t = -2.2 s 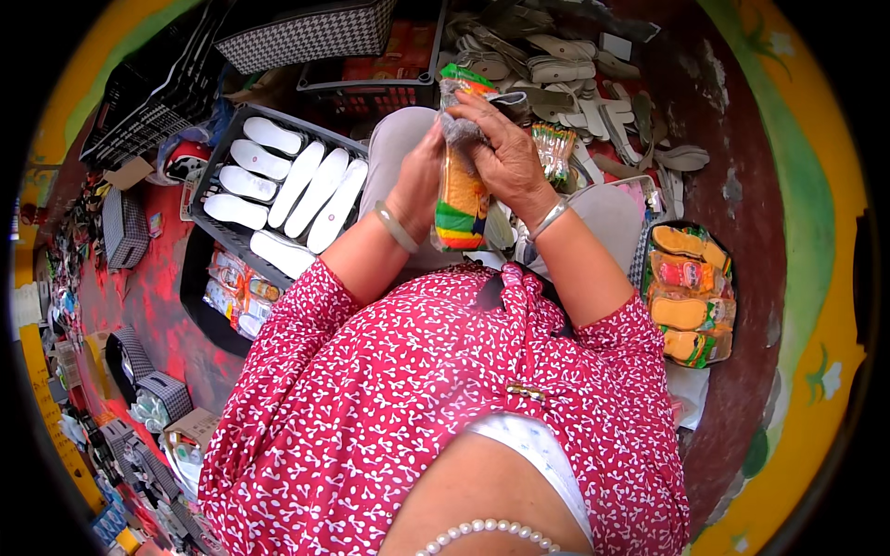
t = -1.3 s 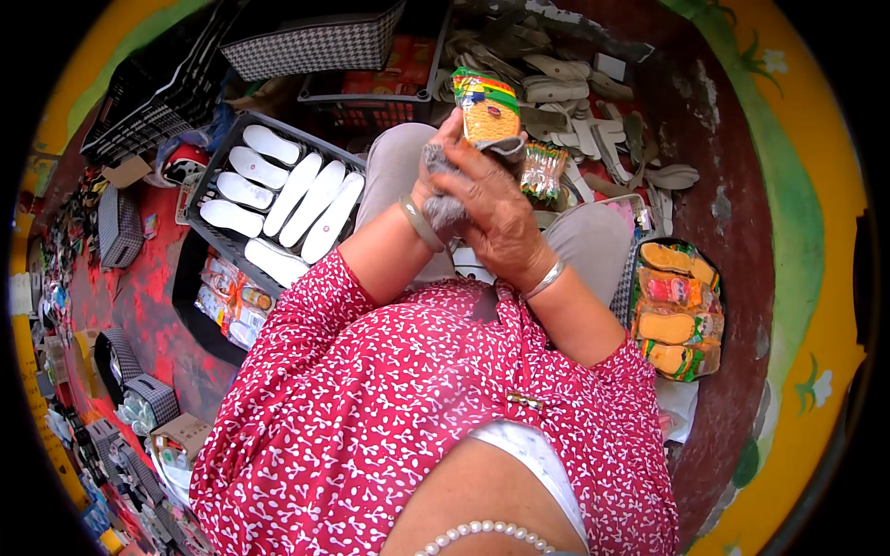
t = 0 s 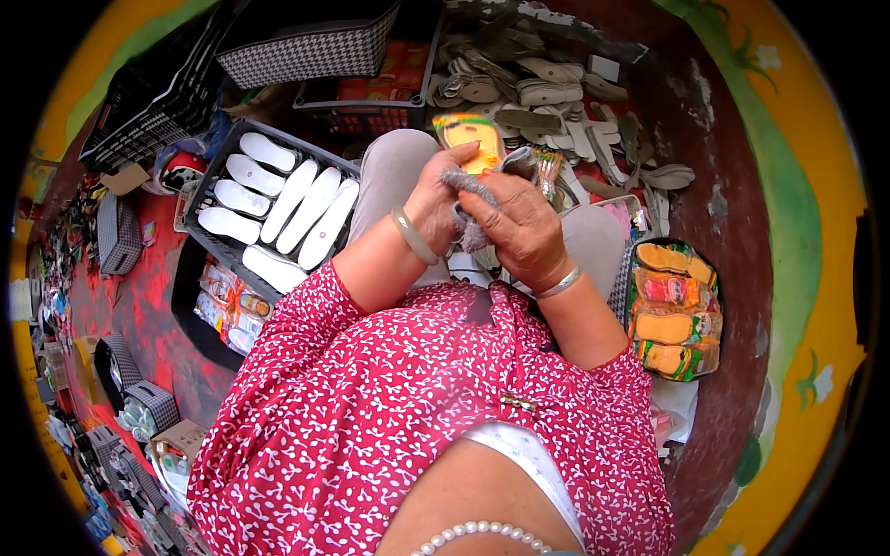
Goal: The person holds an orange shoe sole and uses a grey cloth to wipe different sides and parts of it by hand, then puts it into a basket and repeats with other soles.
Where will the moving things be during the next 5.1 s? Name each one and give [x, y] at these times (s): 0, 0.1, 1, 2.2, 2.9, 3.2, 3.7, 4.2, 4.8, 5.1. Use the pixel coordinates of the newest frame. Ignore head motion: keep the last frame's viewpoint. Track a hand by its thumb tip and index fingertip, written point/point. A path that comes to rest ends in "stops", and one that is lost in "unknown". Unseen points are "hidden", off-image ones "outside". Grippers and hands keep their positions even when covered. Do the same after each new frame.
packaged orange insole: [470, 164] [475, 157] [475, 131] [489, 167] [473, 164] [419, 124] [486, 172] [507, 226] [505, 219] [495, 236]
grey cloth: [476, 197] [472, 201] [555, 174] [517, 209] [516, 237] [528, 262] [593, 172] [519, 191] [623, 184] [603, 203]
left hand: [475, 137]/[500, 149] [478, 136]/[513, 145] [475, 146]/[498, 129] [480, 128]/[494, 129] [461, 122]/[473, 120] [382, 79]/[399, 71] [493, 166]/[497, 131] [516, 226]/[541, 206] [515, 211]/[539, 179] [518, 211]/[532, 208]
right hand: [486, 216]/[469, 195] [487, 224]/[467, 206] [616, 162]/[563, 138] [510, 207]/[502, 187] [509, 243]/[504, 227] [529, 252]/[519, 236] [612, 190]/[601, 161] [519, 190]/[533, 150] [665, 170]/[624, 141] [628, 214]/[571, 156]

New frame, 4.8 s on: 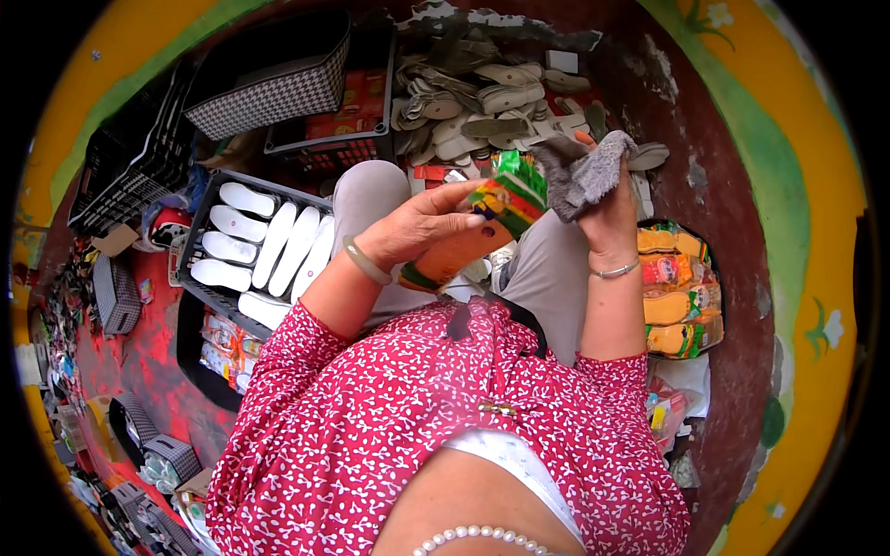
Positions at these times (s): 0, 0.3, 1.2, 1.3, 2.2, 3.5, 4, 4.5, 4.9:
packaged orange insole: [470, 232] [463, 250] [451, 264] [449, 264] [455, 222] [470, 224] [480, 228] [498, 198] [436, 185]
grey cloth: [584, 174] [563, 198] [534, 226] [538, 227] [565, 216] [509, 211] [561, 194] [575, 168] [590, 154]
left hand: [477, 222]/[497, 186] [480, 222]/[496, 216] [484, 238]/[480, 235] [479, 239]/[473, 236] [454, 197]/[465, 197] [472, 196]/[476, 194] [480, 208]/[485, 198] [483, 242]/[490, 178] [421, 174]/[469, 151]
right hand: [624, 151]/[578, 130] [587, 204]/[525, 157] [524, 224]/[532, 197] [527, 223]/[537, 199] [604, 194]/[538, 163] [503, 198]/[508, 177] [557, 177]/[563, 163] [593, 154]/[590, 147] [617, 153]/[607, 127]

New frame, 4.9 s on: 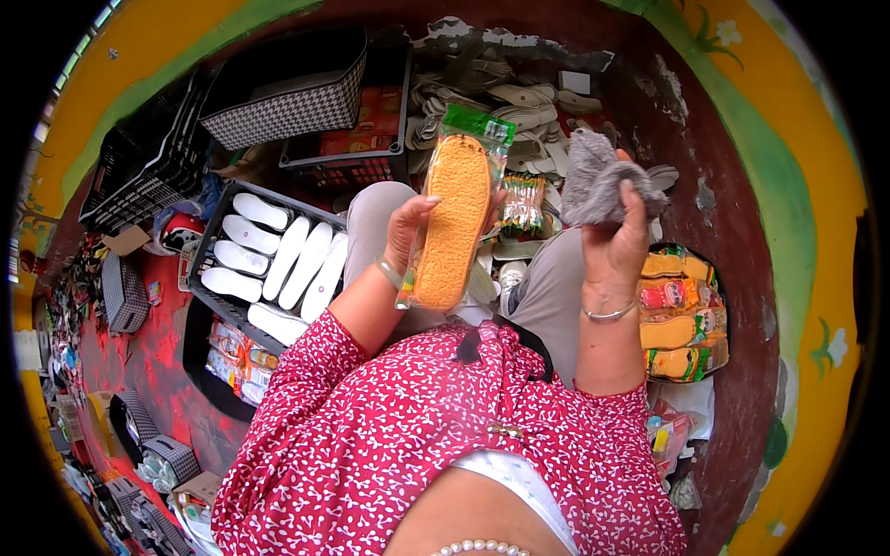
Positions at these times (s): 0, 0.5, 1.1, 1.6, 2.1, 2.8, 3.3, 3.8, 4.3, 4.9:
packaged orange insole: [453, 208] [469, 253] [445, 193] [478, 243] [453, 205] [472, 242] [476, 251] [456, 243] [463, 220] [561, 236]
grey cloth: [604, 183] [485, 206] [439, 260] [489, 194] [458, 279] [477, 202] [525, 168] hidden hidden hidden
left hand: [440, 198]/[486, 176] [443, 185]/[489, 181] [411, 158]/[462, 150] [448, 172]/[491, 168] [419, 166]/[469, 163] [432, 181]/[471, 169] [476, 226]/[508, 194] [453, 211]/[488, 214] [460, 195]/[498, 202] [489, 186]/[495, 174]
right hand: [630, 183]/[620, 156] [470, 239]/[460, 186] [438, 304]/[405, 250] [484, 193]/[480, 142] [453, 310]/[435, 267] [462, 232]/[462, 172] [514, 180]/[524, 136] [509, 204]/[486, 204] [512, 246]/[499, 253] [573, 249]/[567, 244]

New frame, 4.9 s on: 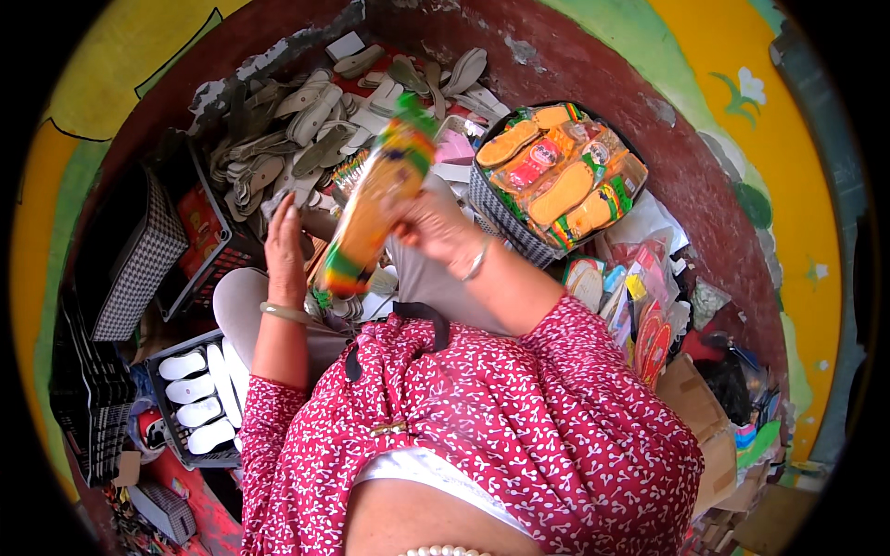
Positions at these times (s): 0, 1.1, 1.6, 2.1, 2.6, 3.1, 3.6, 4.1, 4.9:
packaged orange insole: [373, 202] [542, 172] stops
packaged orange insole: [563, 193] [563, 193] [563, 193] [563, 193] [563, 193] [584, 220] [556, 199] stops
left hand: [292, 212]/[295, 196] [280, 231]/[293, 215] [285, 233]/[299, 218] stops
right hand: [386, 204]/[385, 202] [556, 166]/[576, 168] [528, 181]/[555, 159] [558, 170]/[580, 163] [570, 197]/[574, 206] [597, 184]/[597, 192] [594, 163]/[596, 168] [542, 193]/[561, 177] [542, 192]/[564, 178]

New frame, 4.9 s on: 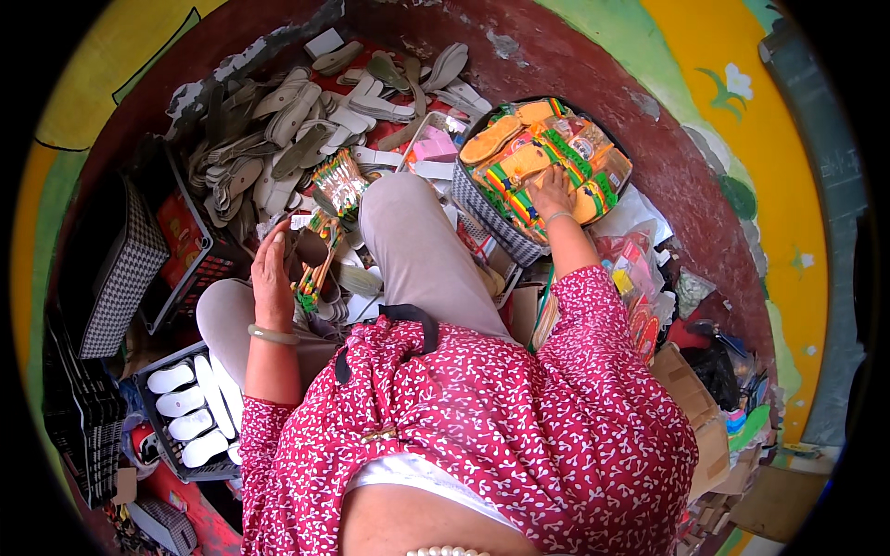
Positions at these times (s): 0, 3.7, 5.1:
grey cloth: hidden [358, 270] [367, 196]
right hand: [530, 181]/[552, 166] [347, 241]/[328, 245] [376, 140]/[358, 150]

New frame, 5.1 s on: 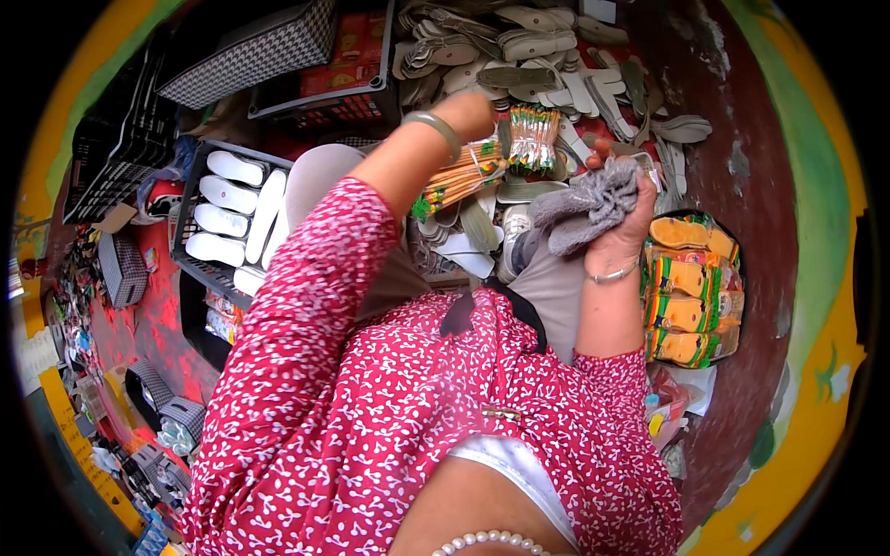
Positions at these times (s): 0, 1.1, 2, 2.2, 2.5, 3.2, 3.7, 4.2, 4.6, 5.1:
grey cloth: [590, 204] [572, 199] hidden hidden hidden hidden [565, 183] [609, 193] [462, 243] [584, 124]
bundle of packaged orange insoles: [460, 175] [475, 181] [504, 157] [493, 193] [490, 232] [509, 259] [509, 259] [509, 259] [509, 259] hidden
packaged orange insole: hidden hidden hidden hidden hidden [452, 106] [473, 134] [480, 140] [501, 160] [523, 242]
left hand: [485, 122]/[482, 123] [455, 191]/[450, 169] [490, 159]/[468, 121] [476, 179]/[459, 133] [472, 199]/[473, 145] [433, 144]/[430, 88] [476, 133]/[492, 143] [442, 128]/[502, 118] [462, 125]/[526, 131] [515, 202]/[560, 187]
right hand: [641, 173]/[618, 161] [612, 182]/[594, 160] [523, 140]/[531, 130] [527, 150]/[525, 150] [540, 157]/[540, 160] [538, 158]/[546, 159] [603, 144]/[593, 144] [665, 171]/[656, 150] [440, 264]/[451, 194] [574, 132]/[593, 86]

